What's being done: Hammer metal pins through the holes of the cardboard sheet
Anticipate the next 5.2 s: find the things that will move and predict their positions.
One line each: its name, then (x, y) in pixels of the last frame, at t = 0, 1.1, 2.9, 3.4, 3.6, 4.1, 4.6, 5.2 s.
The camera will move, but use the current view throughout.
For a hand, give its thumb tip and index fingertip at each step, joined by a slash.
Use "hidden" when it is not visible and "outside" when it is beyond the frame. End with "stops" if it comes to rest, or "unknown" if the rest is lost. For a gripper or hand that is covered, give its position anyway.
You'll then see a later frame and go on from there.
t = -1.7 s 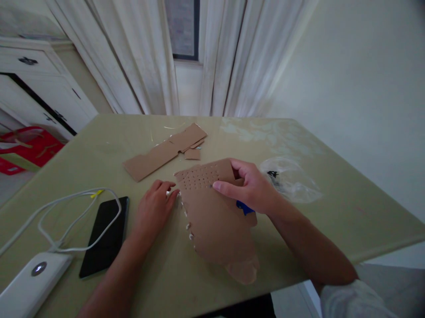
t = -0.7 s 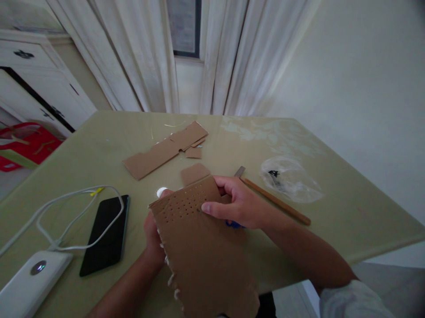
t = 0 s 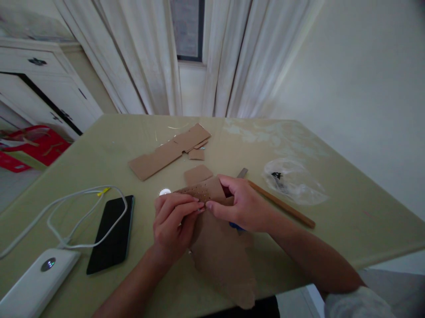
perforated cardboard sheet: (218, 238) (224, 259) (213, 243) (202, 256) (201, 250) (217, 230) (217, 239) (216, 218)
metal pin: hidden hidden hidden hidden hidden (210, 200) (204, 207) (169, 185)
left hand: (197, 205)/(201, 208) (190, 224)/(189, 229) unknown
right hand: (207, 208)/(212, 201) (208, 223)/(220, 214) (215, 209)/(208, 195) (210, 211)/(204, 201) (206, 213)/(201, 202) (210, 202)/(208, 193) (206, 206)/(211, 203) (217, 190)/(219, 182)

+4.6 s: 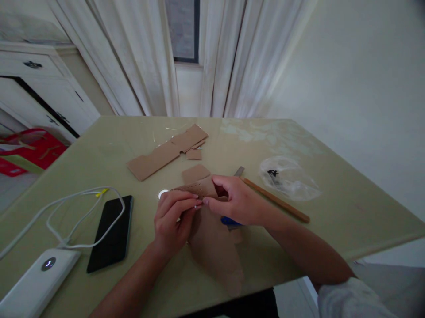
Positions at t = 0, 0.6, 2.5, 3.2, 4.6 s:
perforated cardboard sheet: (214, 234) (213, 214) (206, 238) (210, 232) (234, 219)
metal pin: (201, 204) (167, 185) hidden hidden hidden
left hand: (195, 202)/(199, 204) (171, 185)/(168, 180) (179, 183)/(177, 176) (198, 202)/(200, 199) (172, 191)/(172, 190)
right hand: (203, 203)/(207, 200) (213, 187)/(215, 180) (206, 194)/(205, 189) (198, 204)/(204, 195) (242, 180)/(235, 173)

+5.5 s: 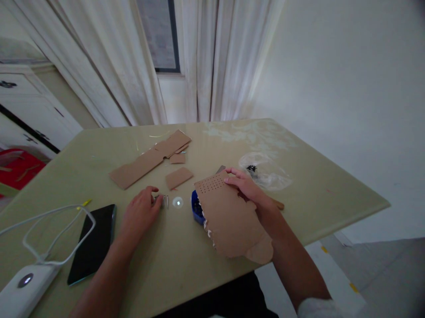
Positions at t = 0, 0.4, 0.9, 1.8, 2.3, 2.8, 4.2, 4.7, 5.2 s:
left hand: (161, 195)/(158, 192) (183, 209)/(189, 194) (187, 218)/(195, 199) (189, 216)/(196, 198) (149, 194)/(149, 196) (154, 195)/(154, 198) (160, 198)/(159, 201) (158, 198)/(158, 198) (153, 203)/(151, 208)
right hand: (223, 181)/(222, 176) (219, 183)/(219, 177) (218, 179)/(219, 178) (233, 163)/(230, 171) (235, 166)/(235, 171) (233, 165)/(230, 173) (215, 184)/(218, 181) stops

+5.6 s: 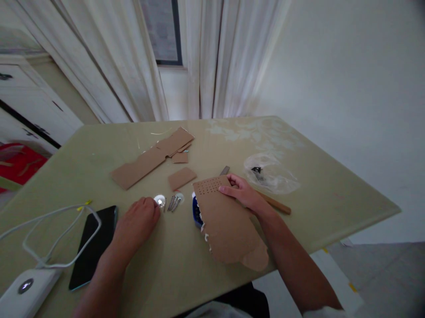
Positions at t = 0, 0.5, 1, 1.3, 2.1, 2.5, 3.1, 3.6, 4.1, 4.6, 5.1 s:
metal pin: (163, 206) (167, 185) (195, 187) (201, 193) stops
left hand: (156, 207)/(153, 213) (166, 190)/(165, 181) (193, 185)/(188, 184) (196, 190)/(196, 186) stops

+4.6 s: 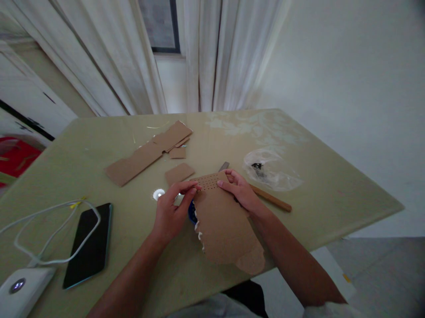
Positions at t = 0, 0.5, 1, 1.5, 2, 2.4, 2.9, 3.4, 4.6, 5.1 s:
wooden-handled hammer: (254, 189) (254, 189) (254, 189) (251, 180) (246, 190) (245, 194) (247, 189) (245, 193) (247, 180) (244, 181)
left hand: (193, 189)/(196, 184) (194, 188)/(197, 184) (195, 190)/(197, 188) (199, 188)/(200, 186) (199, 187)/(203, 185) (199, 187)/(204, 186) (200, 188)/(202, 187) (199, 188)/(202, 187) (199, 195)/(199, 191) (203, 198)/(200, 184)
right hand: (217, 182)/(220, 176) (217, 179)/(220, 177) (231, 177)/(236, 175) (233, 170)/(241, 176) (219, 178)/(234, 188) (214, 182)/(232, 191) (216, 176)/(230, 187) (213, 180)/(227, 190) (215, 181)/(228, 186) (210, 187)/(221, 190)

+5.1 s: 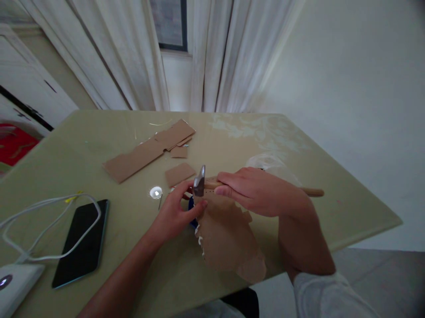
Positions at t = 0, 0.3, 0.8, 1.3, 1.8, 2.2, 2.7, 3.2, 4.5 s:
wooden-handled hammer: (249, 187) (250, 186) (249, 185) (249, 186) (249, 187) (248, 188) (255, 181) (259, 181) (253, 182)
left hand: (204, 200)/(201, 186) (205, 200)/(202, 186) (204, 200)/(202, 186) (203, 200)/(202, 186) (203, 201)/(202, 186) (203, 201)/(202, 187) (201, 197)/(198, 178) (157, 191)/(151, 196) (164, 199)/(162, 203)
right hand: (213, 190)/(223, 194) (216, 187)/(226, 192) (215, 188)/(223, 194) (213, 190)/(219, 194) (212, 191)/(218, 196) (213, 192)/(214, 195) (233, 169)/(235, 172) (244, 166)/(243, 169) (236, 169)/(236, 174)

